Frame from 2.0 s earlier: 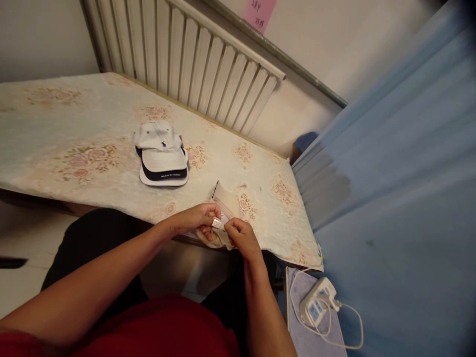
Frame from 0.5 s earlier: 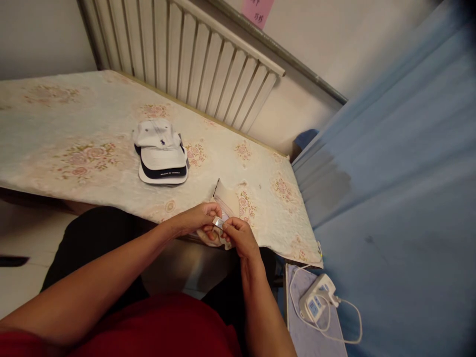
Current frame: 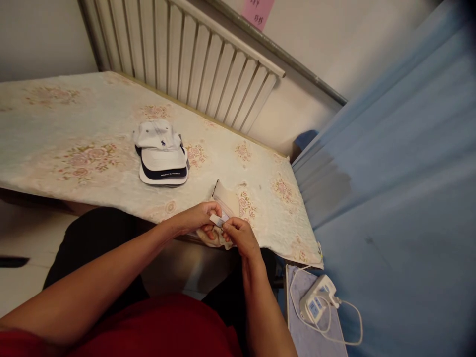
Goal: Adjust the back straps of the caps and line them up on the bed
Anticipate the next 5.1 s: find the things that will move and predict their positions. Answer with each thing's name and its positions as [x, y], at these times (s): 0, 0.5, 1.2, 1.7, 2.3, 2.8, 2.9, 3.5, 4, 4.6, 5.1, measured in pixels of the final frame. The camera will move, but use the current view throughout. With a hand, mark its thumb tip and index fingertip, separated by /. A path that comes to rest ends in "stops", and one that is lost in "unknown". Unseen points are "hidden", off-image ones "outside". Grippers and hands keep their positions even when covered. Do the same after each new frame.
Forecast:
beige baseball cap: [220, 214] [218, 217] [220, 217] [221, 218] [221, 218] [221, 219] [221, 219] [222, 221] [217, 213] [240, 183] [226, 190]
left hand: [223, 223]/[220, 217] [219, 223]/[224, 221] [230, 220]/[223, 220] [223, 222]/[218, 221] [218, 224]/[213, 220] [215, 223]/[213, 220] [216, 223]/[214, 220] [216, 224]/[214, 222] [202, 211]/[196, 215] [212, 186]/[212, 191] [215, 184]/[217, 194]
right hand: [223, 225]/[224, 231] [225, 226]/[226, 220] [227, 226]/[227, 219] [228, 229]/[226, 223] [229, 231]/[225, 227] [227, 233]/[227, 223] [227, 232]/[225, 225] [224, 229]/[224, 232] [233, 210]/[233, 214] [244, 178]/[245, 182] [216, 186]/[219, 191]

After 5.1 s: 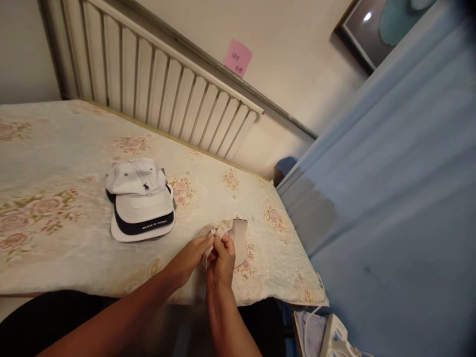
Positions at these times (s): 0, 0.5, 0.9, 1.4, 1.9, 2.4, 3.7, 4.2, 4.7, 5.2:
beige baseball cap: [229, 241] [217, 241] [213, 240] [212, 242] [210, 242] stops
left hand: [218, 238]/[220, 248] [205, 238]/[200, 245] [198, 233]/[196, 232] [197, 236]/[205, 230] [200, 236]/[197, 242] [197, 231]/[197, 238] [198, 238]/[197, 243] [194, 234]/[195, 238] [196, 237]/[198, 239] [197, 238]/[198, 242]
right hand: [217, 237]/[220, 241] [215, 227]/[215, 225] [210, 227]/[209, 225] [209, 228]/[209, 228] [207, 230]/[207, 230] [202, 237]/[203, 236] [197, 247]/[202, 242] [201, 242]/[206, 238] [201, 244]/[207, 240] [200, 249]/[203, 242]

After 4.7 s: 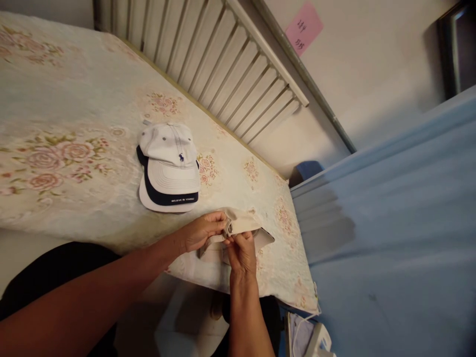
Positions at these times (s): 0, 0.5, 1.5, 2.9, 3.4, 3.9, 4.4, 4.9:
left hand: [228, 224]/[228, 226] [230, 226]/[228, 229] [231, 228]/[231, 230] [231, 230]/[226, 231] [233, 235]/[231, 229] [230, 230]/[227, 234] [228, 234]/[221, 236] [227, 238]/[219, 235]
right hand: [230, 232]/[236, 229] [229, 237]/[232, 231] [231, 237]/[235, 234] [230, 237]/[238, 242] [228, 237]/[234, 231] [230, 236]/[235, 229] [232, 237]/[235, 236] [229, 239]/[232, 234]

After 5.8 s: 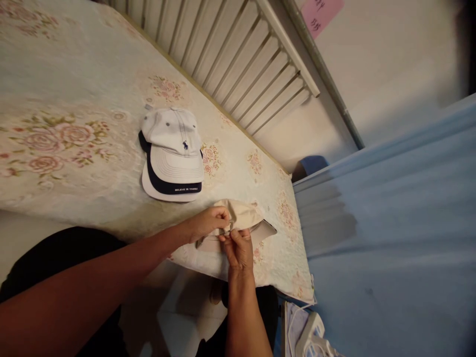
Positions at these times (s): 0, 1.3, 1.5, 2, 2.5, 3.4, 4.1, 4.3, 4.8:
left hand: [231, 225]/[226, 223] [232, 222]/[225, 221] [232, 222]/[226, 219] [229, 224]/[229, 219] [231, 221]/[226, 218] [226, 221]/[223, 221] [216, 221]/[216, 215] [212, 216]/[215, 212] [215, 215]/[215, 214]
right hand: [231, 229]/[236, 217] [229, 228]/[234, 218] [230, 229]/[235, 221] [229, 226]/[235, 220] [232, 224]/[234, 227] [235, 222]/[239, 223] [241, 219]/[243, 223] [245, 221]/[247, 224] [238, 218]/[238, 215]

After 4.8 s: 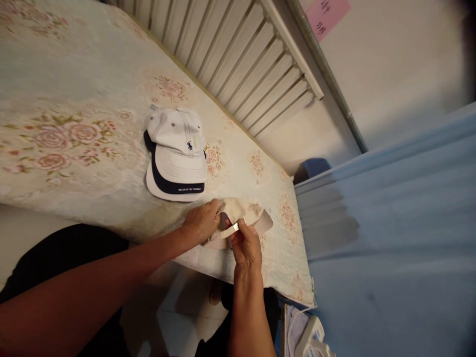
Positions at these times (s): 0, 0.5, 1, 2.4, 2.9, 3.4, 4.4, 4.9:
left hand: [218, 215]/[218, 215] [221, 217]/[220, 218] [221, 217]/[220, 218] [217, 215]/[217, 217] [218, 215]/[218, 219] [218, 213]/[216, 216] [222, 206]/[217, 214] [219, 202]/[217, 212]
right hand: [240, 219]/[241, 216] [237, 217]/[238, 214] [240, 215]/[239, 217] [242, 215]/[242, 210] [244, 215]/[244, 213] [243, 215]/[242, 212] [249, 221]/[239, 221] [250, 222]/[242, 220]

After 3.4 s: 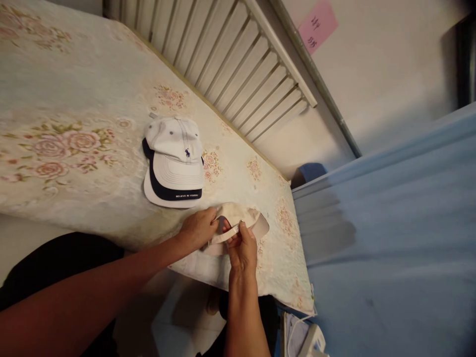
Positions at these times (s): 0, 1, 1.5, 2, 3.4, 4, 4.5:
left hand: [216, 220]/[214, 223] [219, 213]/[214, 221] [216, 209]/[214, 219] [212, 248]/[205, 244] [210, 219]/[208, 224] [214, 222]/[210, 226] [215, 229]/[213, 233]
right hand: [240, 221]/[239, 219] [246, 228]/[237, 227] [247, 228]/[239, 226] [220, 248]/[217, 232] [202, 242]/[211, 220] [209, 244]/[213, 226] [209, 244]/[212, 228]

